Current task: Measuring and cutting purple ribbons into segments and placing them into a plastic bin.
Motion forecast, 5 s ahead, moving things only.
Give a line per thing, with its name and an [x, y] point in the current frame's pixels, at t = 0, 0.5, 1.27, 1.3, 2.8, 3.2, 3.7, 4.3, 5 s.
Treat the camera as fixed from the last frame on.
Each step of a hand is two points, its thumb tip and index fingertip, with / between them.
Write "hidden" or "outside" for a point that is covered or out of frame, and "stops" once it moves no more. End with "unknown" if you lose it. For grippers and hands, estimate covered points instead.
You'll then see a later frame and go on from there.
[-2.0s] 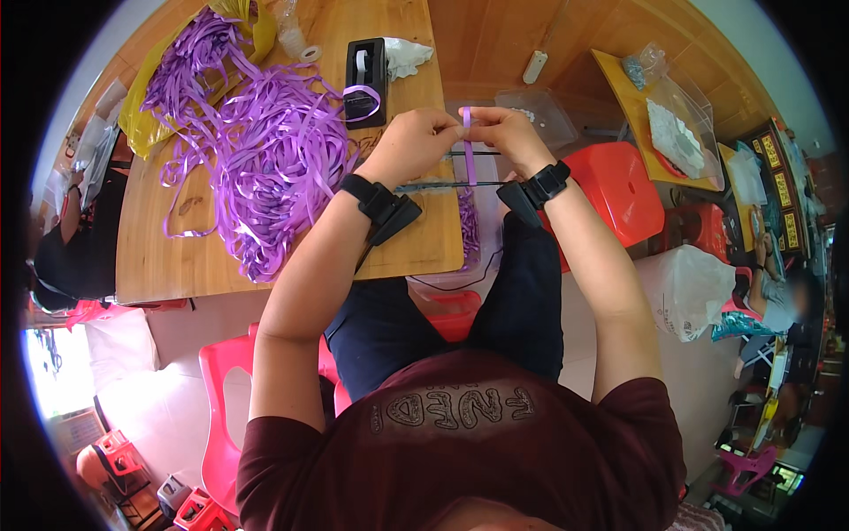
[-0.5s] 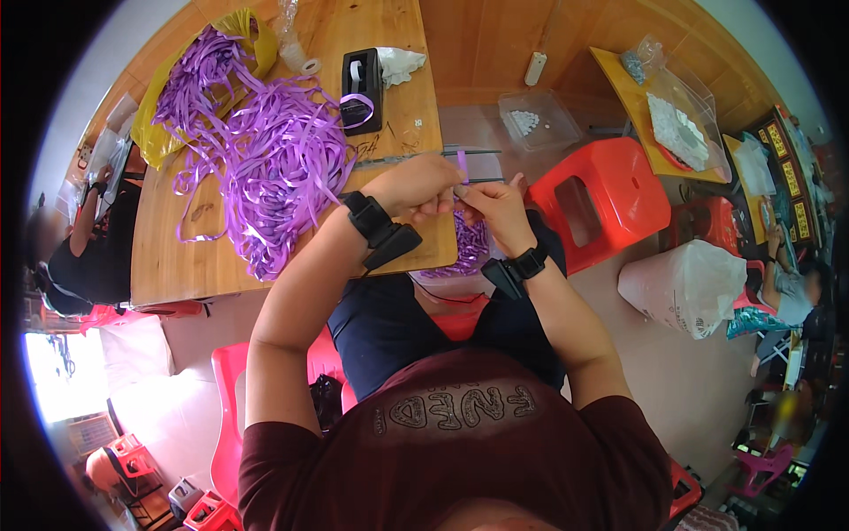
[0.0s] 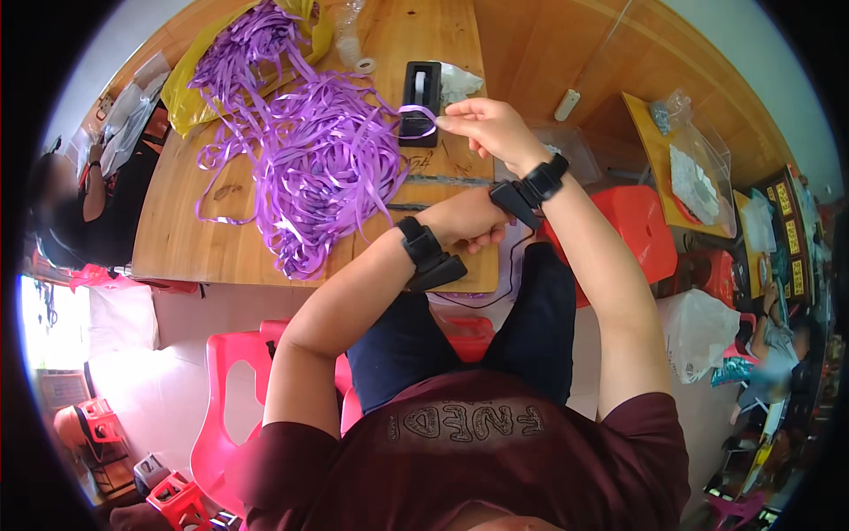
purple ribbon: [428, 115] [340, 110] hidden hidden hidden hidden hidden hidden hidden
small piece of clear tape: hidden hidden [418, 88] [417, 89] [508, 195] [507, 199] hidden hidden hidden
left hand: [514, 213]/[507, 229] [512, 218]/[500, 237] [518, 224]/[503, 239] [519, 226]/[503, 240] [512, 231]/[508, 226] stops
right hand: [447, 123]/[450, 124] [393, 92]/[398, 99] [418, 99]/[424, 102] [419, 98]/[425, 103] [511, 198]/[521, 197] [521, 196]/[544, 190] [529, 199]/[508, 201] [522, 194]/[507, 202] [508, 202]/[496, 199]

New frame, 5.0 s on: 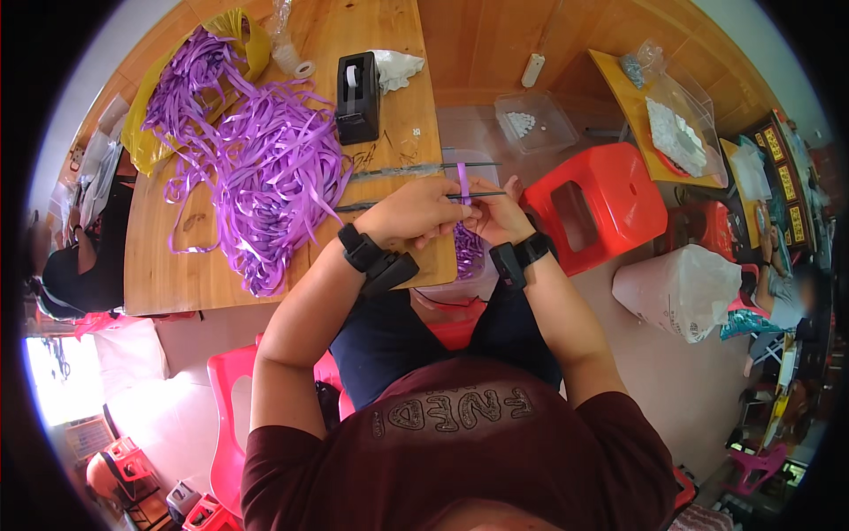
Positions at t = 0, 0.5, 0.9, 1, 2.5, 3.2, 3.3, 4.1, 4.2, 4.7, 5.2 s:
purple ribbon: hidden hidden hidden hidden [402, 213] [445, 197] [445, 204] [454, 288] [472, 277] [475, 256] [489, 231]
left hand: [470, 213]/[472, 202] [474, 213]/[474, 206] [471, 214]/[471, 203] [472, 214]/[471, 202] [444, 314]/[450, 301] [364, 281]/[355, 258] [359, 277]/[348, 267] [472, 213]/[490, 232] [465, 211]/[485, 230] [472, 247]/[473, 271] [464, 241]/[459, 239]
right hand: [470, 181]/[457, 180] [489, 162]/[458, 176] [471, 173]/[453, 180] [469, 180]/[451, 183] [461, 215]/[455, 207] [536, 196]/[522, 181] [550, 195]/[535, 179] [456, 345]/[439, 342] [462, 355]/[444, 350] [494, 241]/[497, 196] [510, 234]/[488, 220]

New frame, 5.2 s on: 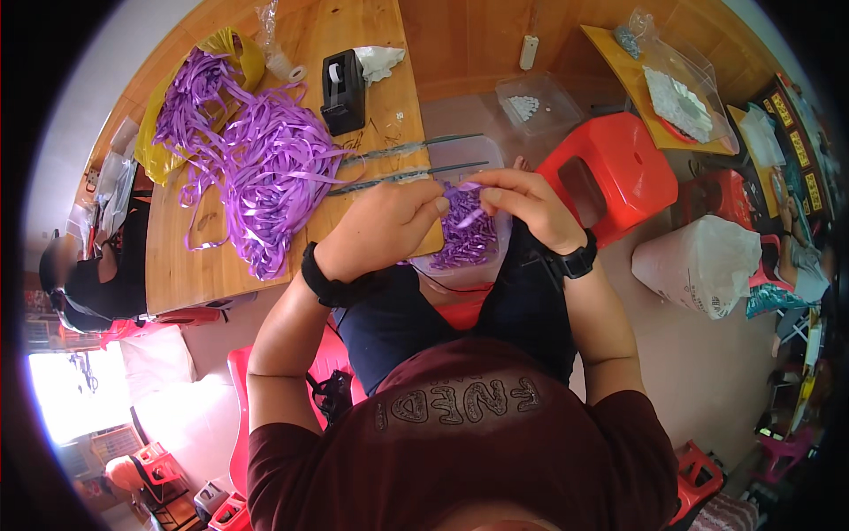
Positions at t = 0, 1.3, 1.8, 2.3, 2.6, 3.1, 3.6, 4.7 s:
purple ribbon: [467, 196] [531, 217] [499, 153] [472, 153] [462, 144] [511, 133] [510, 173] [520, 228]
left hand: [440, 207]/[439, 207] [496, 334]/[517, 306] [482, 333]/[500, 301] [459, 216]/[467, 195] [429, 157]/[433, 143] [509, 136]/[504, 123] [414, 139]/[436, 143] [465, 185]/[443, 212]
right hand: [488, 197]/[467, 187] [554, 139]/[547, 135] [499, 149]/[488, 139] [467, 137]/[454, 129] [462, 131]/[451, 121] [514, 114]/[501, 100] [558, 167]/[553, 163] [526, 202]/[531, 192]

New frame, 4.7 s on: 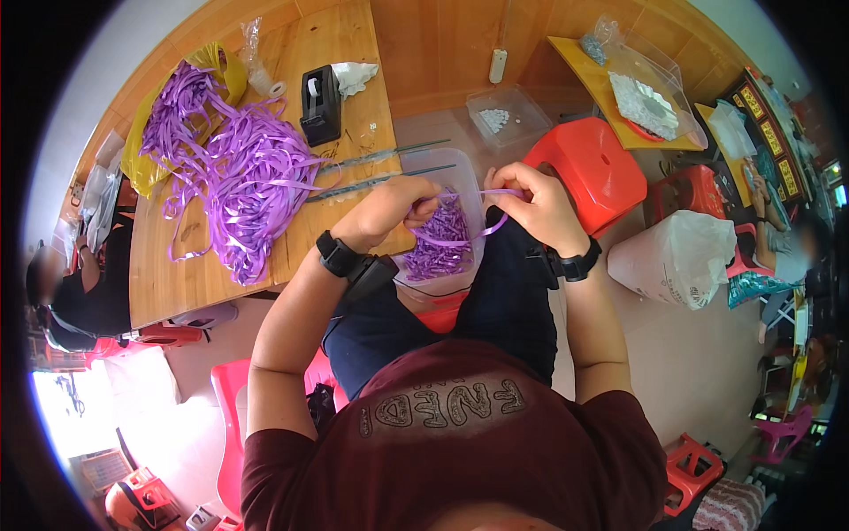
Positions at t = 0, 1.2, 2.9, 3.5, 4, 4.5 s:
purple ribbon: [488, 223] [475, 215] [429, 212] [431, 219] stops
left hand: [434, 185]/[415, 211] [455, 211]/[461, 198] [440, 285]/[438, 281] [432, 282]/[435, 271] [443, 297]/[443, 294] [439, 310]/[435, 307]
right hand: [493, 198]/[497, 189] [485, 172]/[474, 161] [436, 282]/[436, 291] [436, 301]/[437, 308] [444, 302]/[444, 309] [444, 273]/[448, 284]

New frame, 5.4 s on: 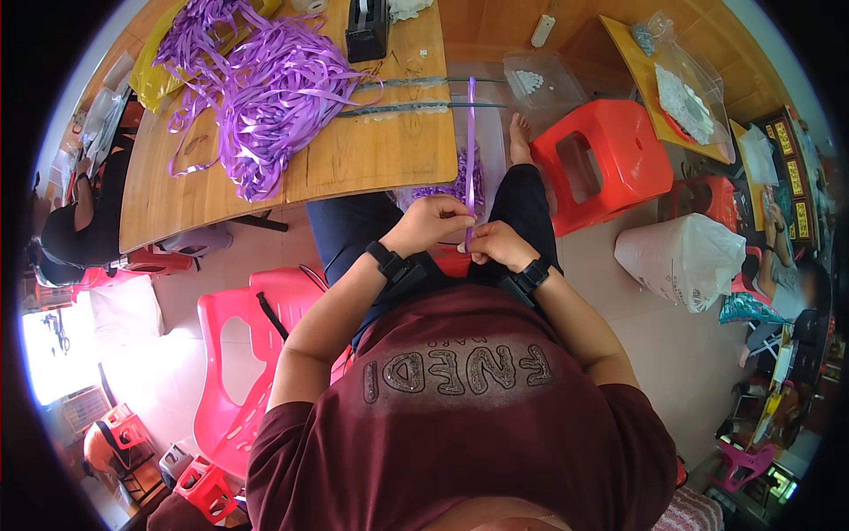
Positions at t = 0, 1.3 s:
right hand: [459, 248]/[468, 254] [468, 109]/[459, 101]

